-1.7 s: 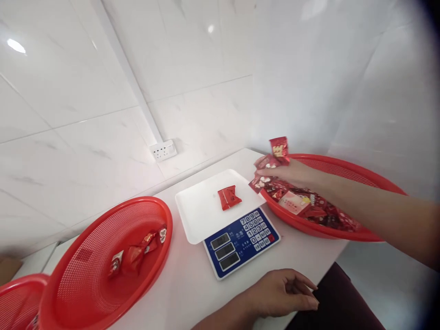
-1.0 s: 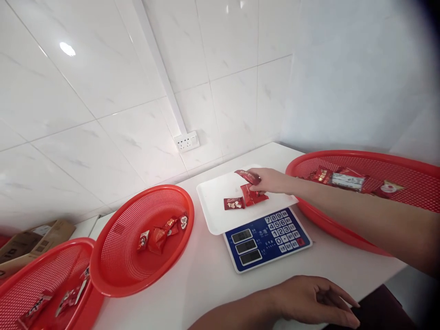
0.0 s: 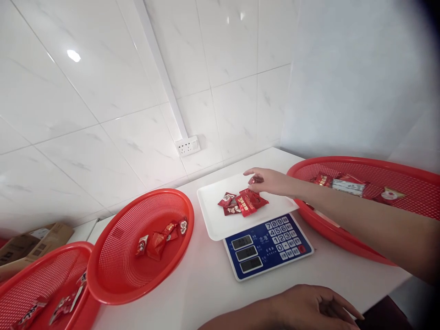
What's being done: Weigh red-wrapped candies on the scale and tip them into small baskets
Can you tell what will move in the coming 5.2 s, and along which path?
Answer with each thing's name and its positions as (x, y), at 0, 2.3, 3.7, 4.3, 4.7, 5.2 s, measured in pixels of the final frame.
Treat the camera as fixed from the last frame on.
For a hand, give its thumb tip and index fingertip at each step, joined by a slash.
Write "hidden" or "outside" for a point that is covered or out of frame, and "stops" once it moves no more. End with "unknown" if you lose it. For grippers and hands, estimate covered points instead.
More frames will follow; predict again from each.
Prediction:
red candy packet with yellow lettering: (245, 204) (245, 204) (245, 204) (248, 202) (251, 199) (337, 298)
red polka-dot candy packet: hidden hidden (280, 203) (240, 213) (241, 222) (241, 222)
tiny red and white candy: (256, 180) (236, 193) stops
left hand: outside/(364, 318) outside/(365, 322) outside/(367, 321) outside/(368, 326) outside/(371, 328) (332, 287)/(350, 301)

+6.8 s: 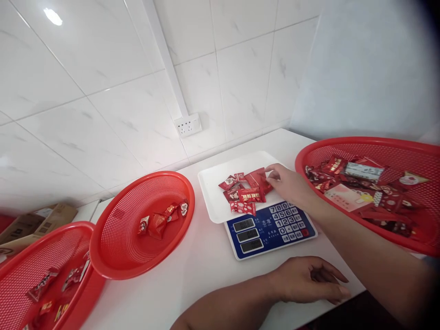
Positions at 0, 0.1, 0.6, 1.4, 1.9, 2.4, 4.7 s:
large plain red packet: (259, 181) (259, 181) (281, 174) (330, 268) (361, 278) (366, 283) (363, 287)
left hand: (352, 299)/(350, 286) (353, 301)/(351, 287) (349, 291)/(349, 285) (342, 274)/(343, 259) (350, 282)/(344, 272) (353, 285)/(346, 273) (358, 294)/(346, 276)
right hand: (268, 178)/(263, 173) (273, 176)/(269, 171) (295, 176)/(291, 175) (335, 261)/(328, 236) (410, 199)/(394, 187) (411, 197)/(386, 182) unknown

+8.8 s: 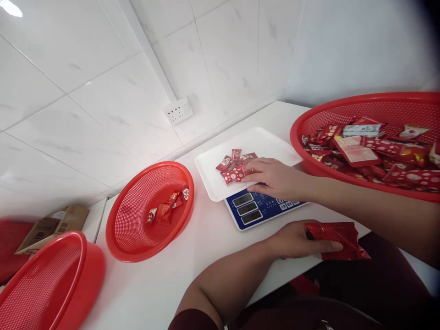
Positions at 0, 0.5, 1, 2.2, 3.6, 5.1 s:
large plain red packet: (337, 240) (337, 241) (327, 239) (322, 241) (351, 241) (318, 221)
left hand: (347, 248)/(349, 235) (347, 246)/(342, 240) (344, 238)/(328, 227) (345, 239)/(339, 233) (342, 245)/(334, 236) (344, 234)/(324, 212)
right hand: (248, 187)/(240, 183) (338, 231)/(325, 211) (330, 229)/(322, 231) unknown

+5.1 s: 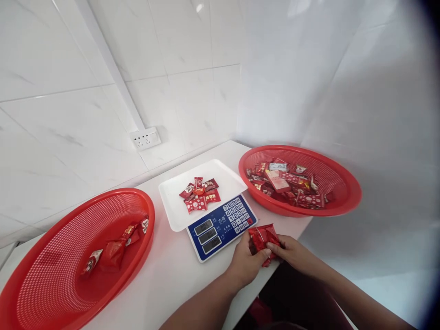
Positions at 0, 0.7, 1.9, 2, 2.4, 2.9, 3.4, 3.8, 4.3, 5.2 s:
large plain red packet: (265, 242) (281, 196) stops
red polka-dot candy packet: (196, 204) (196, 204) (196, 204) (196, 204) (196, 204) (196, 204) (196, 204) (196, 204) (196, 204) (110, 203)
small red mesh basket: (79, 261) (79, 261) (79, 261) (79, 261) (79, 261) (21, 257) outside outside outside outside
small red mesh basket: outside outside hidden hidden outside (69, 295) stops
left hand: (276, 250)/(264, 233) (254, 249)/(258, 249) outside outside (84, 269)/(79, 283) (56, 283)/(22, 289) outside outside (181, 209)/(169, 189) (129, 198)/(123, 201)
right hand: (264, 243)/(263, 251) (265, 225)/(255, 222) (262, 235)/(249, 233) (261, 235)/(248, 233) (263, 235)/(250, 231) (264, 231)/(251, 226) (262, 230)/(251, 227) stops

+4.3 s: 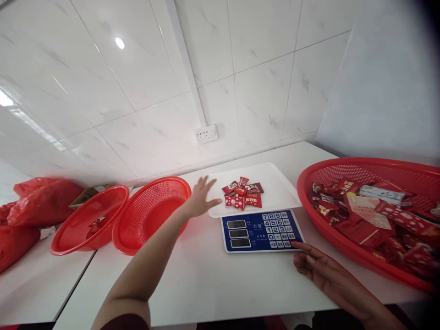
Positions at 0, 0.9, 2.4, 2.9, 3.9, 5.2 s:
red polka-dot candy packet: (235, 202) (175, 178) hidden hidden (172, 214) (172, 214)
tiny red and white candy: (243, 182) (243, 182) (214, 165) hidden hidden hidden
left hand: (219, 199)/(214, 179) (186, 178)/(182, 179) (215, 166)/(212, 168) (189, 190)/(187, 187) (210, 204)/(209, 197) (300, 301)/(307, 294)
right hand: (306, 254)/(292, 243) (309, 254)/(294, 244) (310, 255)/(296, 244) (307, 255)/(293, 244) (305, 265)/(290, 251) (368, 174)/(372, 168)

